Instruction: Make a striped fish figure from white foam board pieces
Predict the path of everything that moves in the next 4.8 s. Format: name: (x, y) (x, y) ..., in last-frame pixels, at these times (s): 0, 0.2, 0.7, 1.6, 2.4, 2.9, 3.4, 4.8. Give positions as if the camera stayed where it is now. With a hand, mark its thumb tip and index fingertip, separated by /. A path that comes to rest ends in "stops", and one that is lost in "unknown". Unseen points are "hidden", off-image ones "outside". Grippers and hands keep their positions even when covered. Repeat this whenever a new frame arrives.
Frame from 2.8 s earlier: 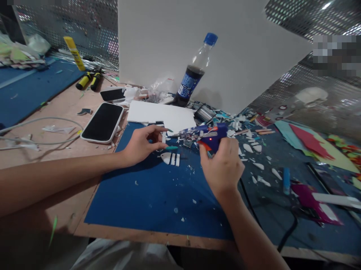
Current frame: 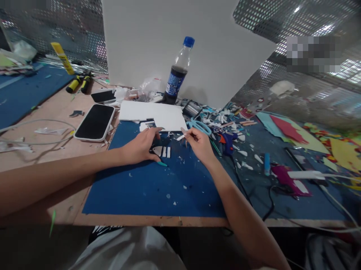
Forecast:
narrow white foam strip: (180, 138) (179, 139) (173, 145) (169, 146) (169, 146) (169, 147) (169, 147) (165, 151)
left hand: (161, 160)/(163, 131) (159, 155)/(161, 133) (155, 154)/(156, 133) (162, 172)/(165, 147) (163, 161)/(159, 140) (158, 159)/(158, 141) (156, 160)/(157, 143) (156, 157)/(157, 142)
right hand: (183, 132)/(185, 141) (182, 132)/(186, 142) (174, 138)/(180, 146) (169, 140)/(175, 147) (176, 142)/(175, 142) (176, 142)/(175, 142) (177, 142)/(175, 142) (172, 147)/(169, 147)

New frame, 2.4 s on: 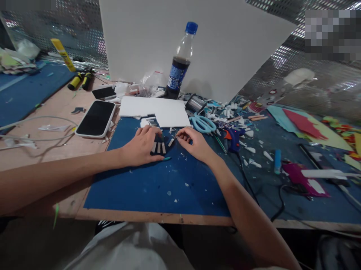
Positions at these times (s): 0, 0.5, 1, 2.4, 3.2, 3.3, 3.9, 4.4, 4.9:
narrow white foam strip: (171, 143) (170, 143) (170, 144) (167, 148) stops
left hand: (164, 157)/(160, 137) (159, 156)/(159, 137) (157, 156)/(158, 139) (157, 154)/(157, 138) (157, 154)/(158, 138) (157, 154)/(158, 138) (157, 154)/(157, 139) (157, 154)/(158, 138) (158, 158)/(159, 150)
right hand: (178, 139)/(177, 138) (177, 138)/(177, 139) (179, 138)/(176, 138) (173, 143)/(171, 143) (169, 157)/(170, 142) (169, 156)/(169, 143) (170, 156)/(169, 143) (172, 151)/(171, 140) (174, 148)/(173, 140)

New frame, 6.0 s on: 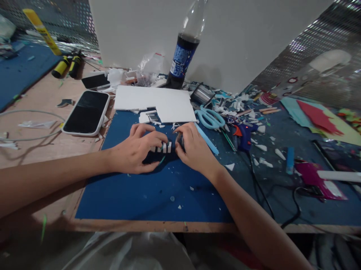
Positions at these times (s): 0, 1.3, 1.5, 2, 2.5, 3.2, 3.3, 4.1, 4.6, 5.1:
blue hot glue gun: (245, 133) (245, 133) (244, 133) (261, 118) (216, 118) (201, 123) stops
left hand: (159, 157)/(160, 149) (153, 117)/(152, 115) (151, 119)/(153, 117) (145, 103)/(152, 96) (156, 127)/(157, 116) (160, 135)/(160, 124) stops
right hand: (179, 142)/(174, 136) (238, 126)/(255, 128) (234, 128)/(242, 132) (242, 121)/(245, 128) (197, 126)/(214, 130) (197, 131)/(205, 133) stops

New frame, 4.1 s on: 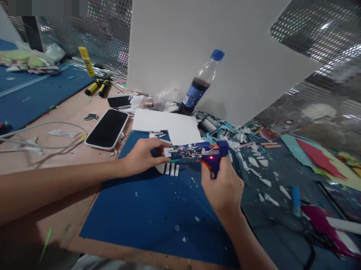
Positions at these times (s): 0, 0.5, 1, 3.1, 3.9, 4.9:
blue hot glue gun: (209, 154) (210, 153) (211, 153) (257, 174) stops
wider small white foam piece: (168, 152) (167, 151) (167, 151) (166, 150) (165, 148) (192, 166)
left hand: (171, 158)/(171, 147) (170, 157)/(171, 147) (170, 157)/(171, 147) (167, 154)/(175, 143) (166, 150)/(172, 140) (180, 181)/(178, 154)

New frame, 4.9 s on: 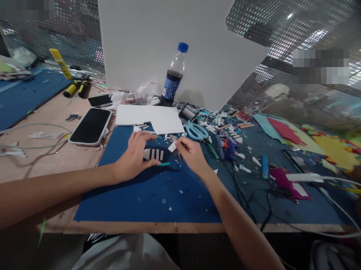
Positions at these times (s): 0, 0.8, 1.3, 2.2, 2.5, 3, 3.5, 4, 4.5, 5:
left hand: (162, 161)/(158, 138) (167, 185)/(167, 160) (166, 183)/(169, 157) (162, 178)/(168, 156) (162, 177)/(168, 155) (161, 174)/(164, 158) (163, 167)/(158, 156) (163, 160)/(159, 150) stops
right hand: (173, 141)/(177, 152) (174, 144)/(181, 152) (179, 148)/(180, 145) (178, 156)/(173, 143) (176, 156)/(172, 146) (175, 156)/(174, 144) (175, 156)/(173, 145) (176, 155)/(174, 146) (174, 158)/(174, 143) (173, 156)/(172, 146)

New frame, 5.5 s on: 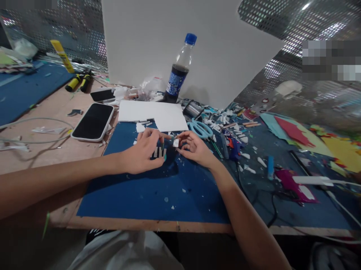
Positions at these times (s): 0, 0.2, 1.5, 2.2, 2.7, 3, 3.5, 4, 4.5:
left hand: (165, 156)/(160, 148) (166, 156)/(159, 148) (162, 158)/(166, 145) (161, 157)/(167, 144) (157, 151)/(163, 150) (150, 135)/(156, 127) (164, 150)/(172, 125) (167, 151)/(173, 130) (168, 150)/(174, 132)
right hand: (178, 149)/(178, 138) (176, 149)/(178, 138) (179, 143)/(178, 136) (178, 143)/(178, 136) (178, 144)/(180, 135) (178, 143)/(181, 134) (178, 143)/(179, 130) (177, 147)/(175, 133) (179, 147)/(174, 134)

